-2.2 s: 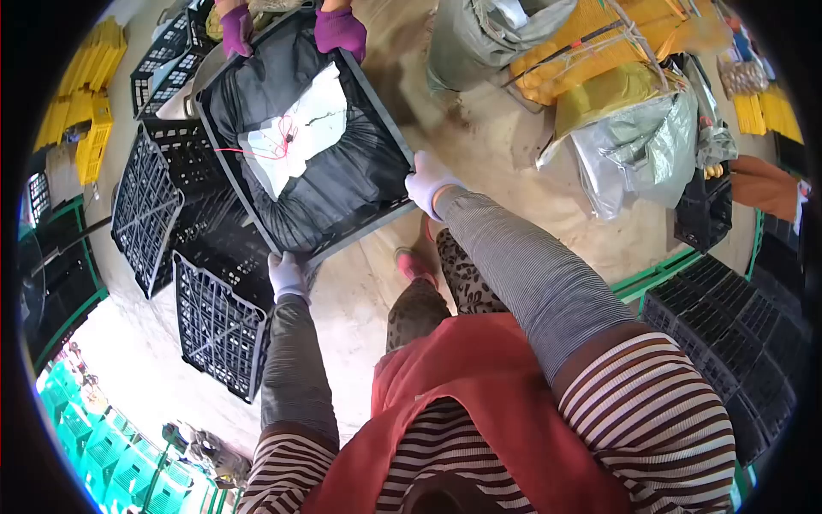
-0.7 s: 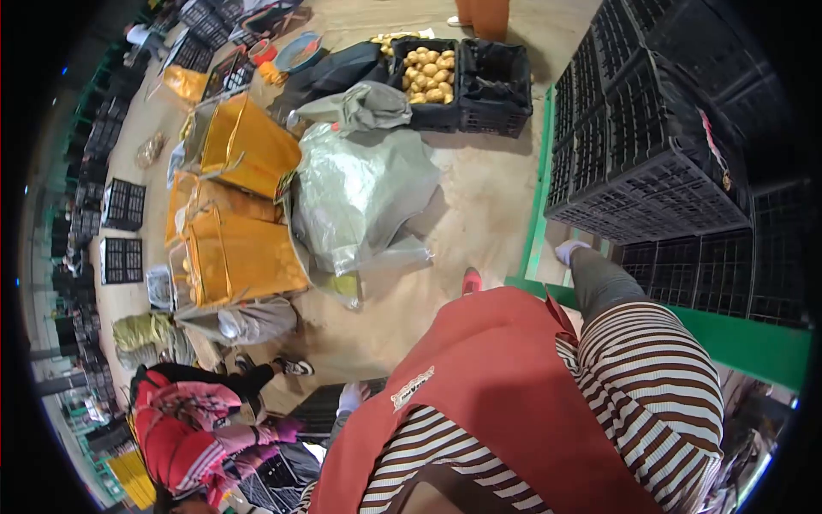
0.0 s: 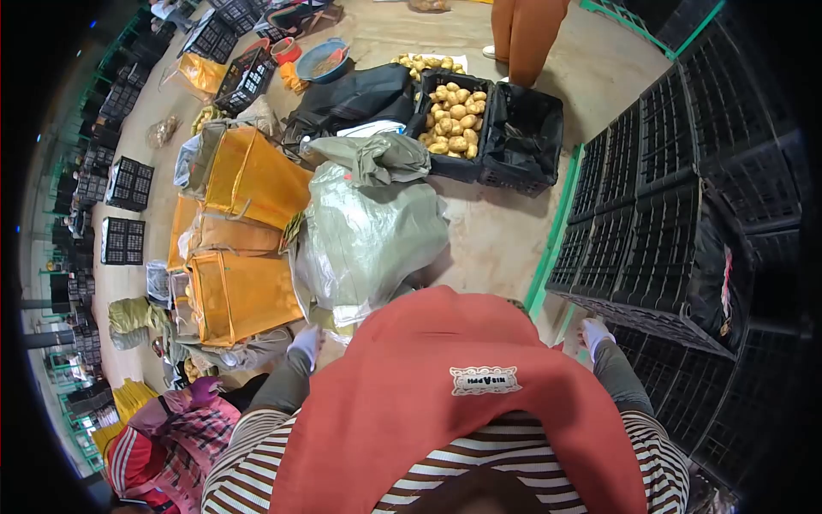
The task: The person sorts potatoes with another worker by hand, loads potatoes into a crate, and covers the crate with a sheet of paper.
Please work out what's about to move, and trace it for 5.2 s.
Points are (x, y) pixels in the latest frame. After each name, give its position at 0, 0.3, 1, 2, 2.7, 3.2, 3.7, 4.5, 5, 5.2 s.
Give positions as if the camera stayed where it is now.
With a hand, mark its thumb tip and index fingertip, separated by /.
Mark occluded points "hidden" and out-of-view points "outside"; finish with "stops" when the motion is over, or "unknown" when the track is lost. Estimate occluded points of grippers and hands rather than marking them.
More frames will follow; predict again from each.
left hand: (318, 325)/(325, 329) (376, 222)/(377, 223) (413, 173)/(415, 179) (500, 80)/(497, 89) (496, 55)/(493, 62) (488, 45)/(487, 51) (534, 45)/(534, 52) (561, 56)/(559, 63) (533, 27)/(532, 35) (535, 68)/(535, 77)
right hand: (581, 323)/(577, 327) (583, 298)/(579, 302) (607, 195)/(601, 197) (563, 45)/(563, 51) (552, 10)/(552, 17) outside/(556, 4) outside/(565, 1) outside outside/(562, 0) outside/(540, 4)

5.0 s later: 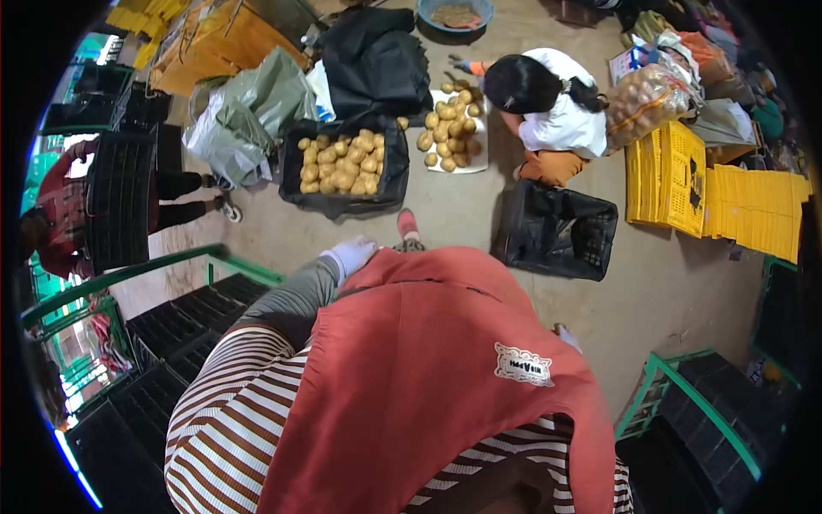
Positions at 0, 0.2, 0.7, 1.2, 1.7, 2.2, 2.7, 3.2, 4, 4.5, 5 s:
smooth oval potato: (402, 123) (402, 123) (402, 123) (402, 123) (397, 128) (442, 122) (462, 144) stops
left hand: (373, 248)/(373, 247) (318, 247)/(320, 248) (350, 226)/(355, 231) (422, 133)/(423, 134) (396, 121)/(390, 123) (438, 118)/(439, 118) (456, 132)/(460, 135) (460, 141)/(463, 137) (458, 135)/(460, 137) (460, 141)/(462, 129) (455, 128)/(460, 134)
right hand: (556, 327)/(551, 327) (530, 282)/(528, 283) (500, 263)/(500, 263) (491, 178)/(489, 181) (482, 163)/(481, 164) (459, 143)/(459, 140) (471, 137)/(465, 137) stops

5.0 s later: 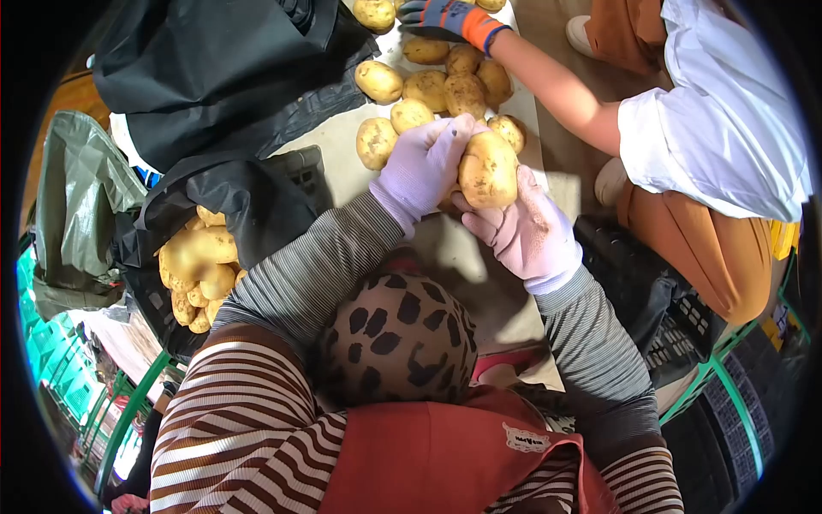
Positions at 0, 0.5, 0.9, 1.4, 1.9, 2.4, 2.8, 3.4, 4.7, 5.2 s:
smooth oval potato: (488, 170) (508, 180) (502, 215) (533, 214) (533, 229) (509, 232) (505, 230) (500, 245) (506, 298) (551, 344)
large blemished potato: (379, 81) (379, 81) (379, 81) (379, 81) (376, 80) (479, 110) (505, 138) (504, 160) (508, 213) (538, 283)
left hand: (468, 124)/(486, 137) (484, 143)/(497, 144) (508, 208)/(496, 202) (373, 69)/(381, 53) (378, 62)/(367, 57) (453, 74)/(485, 55) (482, 94)/(520, 84) (494, 131)/(500, 116) (500, 170)/(500, 172) (310, 103)/(338, 91)
right hand: (530, 168)/(488, 151) (545, 177)/(501, 163) (526, 188)/(490, 196) (555, 189)/(516, 194) (573, 207)/(535, 193) (528, 170)/(485, 166) (531, 173)/(488, 160) (514, 196)/(502, 155) (517, 249)/(484, 223) (548, 319)/(526, 280)

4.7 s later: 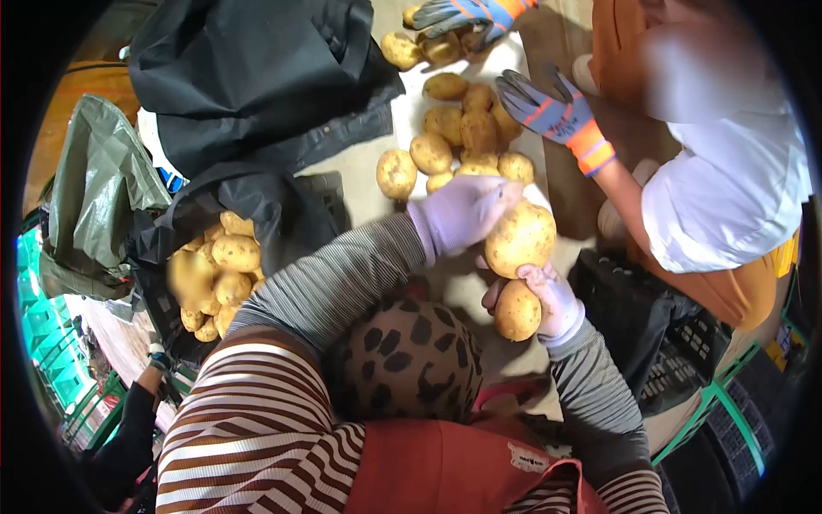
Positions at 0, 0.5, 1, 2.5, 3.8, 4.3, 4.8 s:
smooth oval potato: (518, 310) (556, 359) (522, 330) (507, 295) (545, 202) (545, 188) (545, 188)
large blemished potato: (519, 238) (546, 307) (501, 280) (476, 243) (467, 226) (483, 229) (489, 234)
left hand: (512, 199)/(512, 201) (347, 127)/(372, 119) (445, 221)/(453, 234) (448, 207)/(473, 206) (435, 188)/(457, 189) (445, 183)/(486, 191) (469, 215)/(486, 196)
right hand: (527, 268)/(496, 248) (553, 339)/(533, 304) (507, 302)/(493, 277) (513, 254)/(480, 247) (567, 197)/(543, 181) (477, 229)/(488, 190) (490, 217)/(495, 185)

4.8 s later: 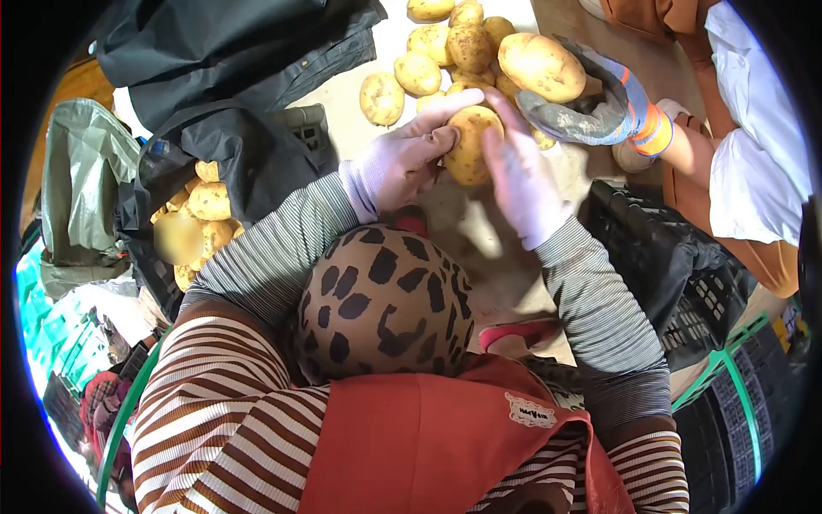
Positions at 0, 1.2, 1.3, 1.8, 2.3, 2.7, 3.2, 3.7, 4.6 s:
large blemished potato: (473, 144) (481, 174) (490, 179) (505, 179) (494, 151) (495, 145) (480, 149) (538, 179) (529, 161)
small oval potato: (430, 6) (430, 6) (430, 6) (430, 6) (430, 6) (430, 6) (430, 6) (435, 4) (483, 48)
left hand: (453, 128)/(477, 110) (441, 100)/(451, 77) (453, 76)/(447, 18) (483, 134)/(527, 79) (502, 164)/(493, 99) (473, 111)/(490, 94) (466, 112)/(472, 111) outside (464, 2)/(485, 5)
right hand: (481, 132)/(487, 97) (507, 143)/(469, 130) (517, 150)/(478, 138) (541, 151)/(497, 137) (532, 137)/(508, 115) (494, 153)/(516, 99) (488, 159)/(503, 102) (579, 157)/(534, 139) (564, 95)/(510, 87)

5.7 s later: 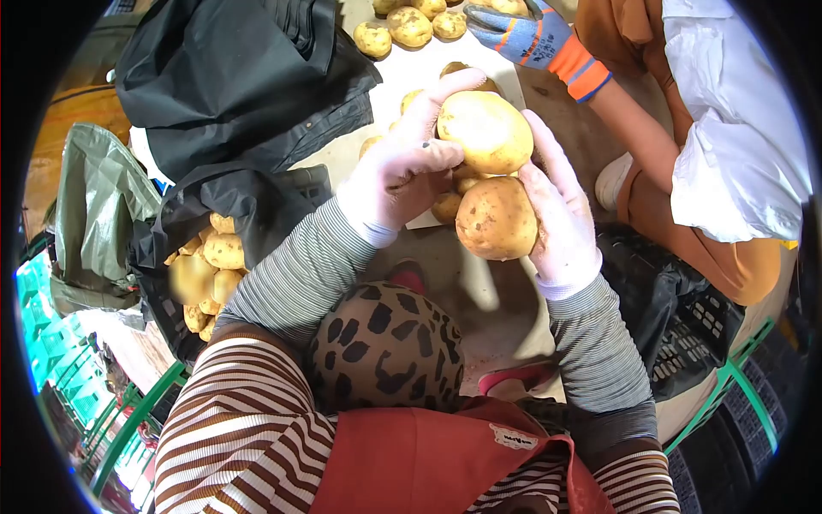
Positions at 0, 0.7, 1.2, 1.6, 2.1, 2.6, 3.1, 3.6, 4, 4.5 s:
large blemished potato: (497, 218) (508, 177) (525, 187) (548, 227) (554, 243) (540, 220) (532, 207) (537, 206) (543, 199) (542, 189)
small oval potato: (485, 131) (442, 132) (451, 153) (501, 252) (509, 278) (512, 282) (500, 277) (504, 270) (509, 264) (507, 258)
speckled yellow potato: (409, 137) (409, 137) (409, 137) (409, 137) (427, 141) (460, 180) (465, 196) (470, 194) (472, 189) (464, 180)
left hand: (460, 152)/(480, 80) (424, 106)/(446, 89) (440, 127)/(462, 119) (502, 227)/(507, 227) (437, 127)/(413, 136) (432, 204)/(467, 136) (417, 206)/(473, 145) (434, 209)/(478, 134) (445, 209)/(482, 141) (447, 184)/(471, 137)
right hand: (524, 167)/(520, 121) (550, 149)/(513, 135) (565, 159)/(525, 150) (573, 205)/(530, 190) (581, 219)/(517, 212) (580, 205)/(505, 201) (574, 195)/(492, 188) (579, 196)/(502, 186) (587, 190)/(506, 174) (589, 180)/(502, 160)

